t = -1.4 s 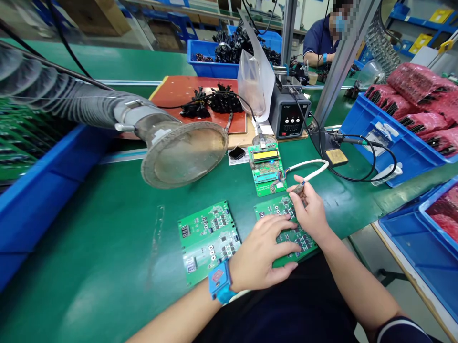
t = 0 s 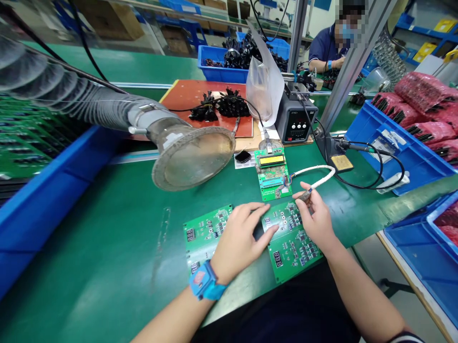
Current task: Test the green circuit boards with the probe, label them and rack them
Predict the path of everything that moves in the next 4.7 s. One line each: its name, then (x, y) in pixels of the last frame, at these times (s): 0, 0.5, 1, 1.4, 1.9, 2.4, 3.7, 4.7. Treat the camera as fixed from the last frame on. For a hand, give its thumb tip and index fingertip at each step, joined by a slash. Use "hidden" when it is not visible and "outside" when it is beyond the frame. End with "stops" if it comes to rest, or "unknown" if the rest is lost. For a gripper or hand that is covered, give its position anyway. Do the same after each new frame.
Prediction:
test probe with white cable: (306, 195) (325, 210) (321, 223) (320, 224) (319, 224) (320, 224) (320, 224) (322, 199)
right hand: (300, 201)/(298, 185) (314, 216)/(314, 195) (313, 230)/(312, 210) (312, 232)/(310, 212) (311, 231)/(309, 213) (312, 232)/(310, 214) (312, 230)/(310, 214) (315, 202)/(317, 188)

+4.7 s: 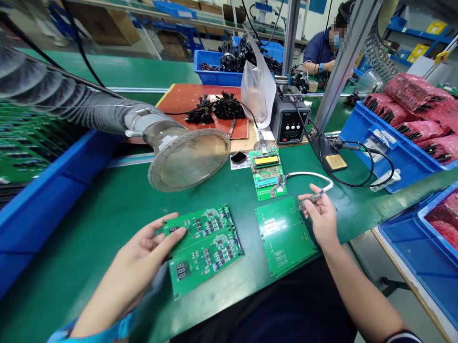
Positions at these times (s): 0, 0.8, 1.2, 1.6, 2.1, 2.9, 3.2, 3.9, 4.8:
test probe with white cable: (315, 197) (327, 199) (329, 199) (310, 193) stops
right hand: (308, 201)/(310, 187) (318, 200)/(323, 190) (323, 198)/(329, 186) (302, 197)/(305, 179) (300, 200)/(301, 180) (300, 200)/(300, 184) (300, 200)/(300, 184) stops

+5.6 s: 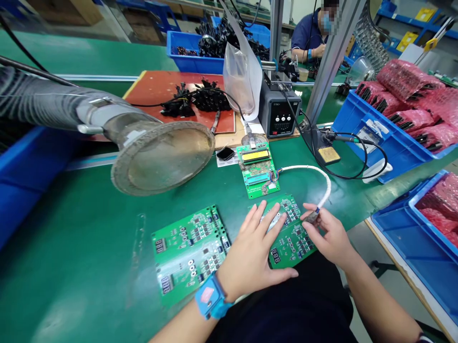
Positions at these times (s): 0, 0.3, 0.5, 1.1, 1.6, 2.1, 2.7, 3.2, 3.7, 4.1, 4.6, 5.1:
test probe with white cable: (313, 216) (314, 217) (314, 216) (315, 216) (315, 215) (314, 215) (321, 199) (295, 190) stops
green circuit board: (285, 235) (285, 235) (285, 235) (285, 235) (285, 235) (285, 235) (282, 234) (193, 252) (189, 253) stops
left hand: (295, 276)/(289, 215) (294, 274)/(288, 216) (294, 274)/(288, 216) (298, 285)/(288, 215) (300, 284)/(288, 214) (304, 281)/(290, 211) (284, 280)/(280, 208) (211, 268)/(204, 219) (288, 264)/(299, 245) (290, 263)/(300, 252) (291, 264)/(298, 254) (289, 264)/(294, 250)
right hand: (305, 225)/(301, 209) (305, 224)/(302, 210) (307, 224)/(304, 210) (307, 223)/(304, 210) (307, 223)/(304, 210) (306, 223)/(304, 209) (311, 203)/(315, 181) (289, 197)/(288, 180) (286, 200)/(284, 184) (288, 199)/(287, 185) stops

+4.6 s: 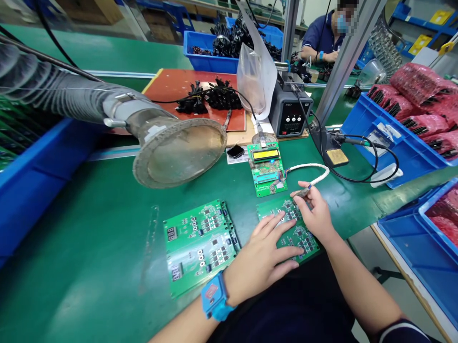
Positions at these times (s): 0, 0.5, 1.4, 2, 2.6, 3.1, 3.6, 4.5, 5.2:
test probe with white cable: (303, 192) (304, 192) (304, 192) (304, 192) (318, 217) stops
left hand: (297, 263)/(304, 254) (295, 263)/(300, 249) (293, 262)/(294, 236) (301, 268)/(297, 228) (301, 267)/(297, 228) (300, 267)/(297, 228) (301, 266)/(297, 228) (296, 267)/(297, 224) (296, 277)/(290, 214)
right hand: (297, 198)/(296, 185) (297, 198)/(297, 185) (297, 199)/(297, 185) (298, 199)/(298, 185) (310, 224)/(309, 206) (307, 225)/(304, 214) (308, 224)/(307, 213) stops

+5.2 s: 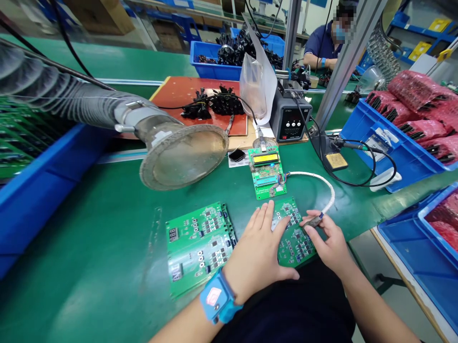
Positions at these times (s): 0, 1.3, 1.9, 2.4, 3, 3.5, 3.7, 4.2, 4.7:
test probe with white cable: (315, 221) (324, 214) (330, 209) (321, 207) (305, 194) (300, 196) (299, 197) (302, 195) (303, 195)
green circuit board: hidden (285, 233) (298, 227) (289, 238) stops
left hand: (294, 280)/(289, 217) (263, 265)/(253, 199) (312, 275)/(292, 215) (301, 284)/(291, 227) (300, 263)/(305, 257) (298, 263)/(304, 257) (298, 263)/(304, 256) (296, 262)/(298, 244) (295, 262)/(294, 219)
right hand: (308, 228)/(306, 215) (321, 216)/(321, 205) (325, 210)/(326, 200) (313, 209)/(315, 197) (299, 200)/(298, 188) (295, 203)/(291, 190) (294, 202)/(291, 189) (297, 201)/(294, 189) (297, 201)/(295, 190)

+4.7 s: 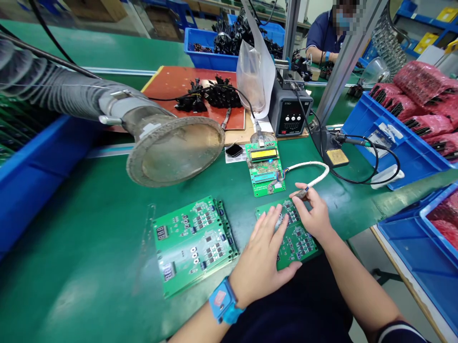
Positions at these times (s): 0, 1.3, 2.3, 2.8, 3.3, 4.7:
test probe with white cable: (302, 192) (303, 193) (312, 222) (316, 223) (319, 225) (314, 222)
right hand: (296, 199)/(294, 187) (296, 199)/(294, 186) (310, 233)/(307, 219) unknown

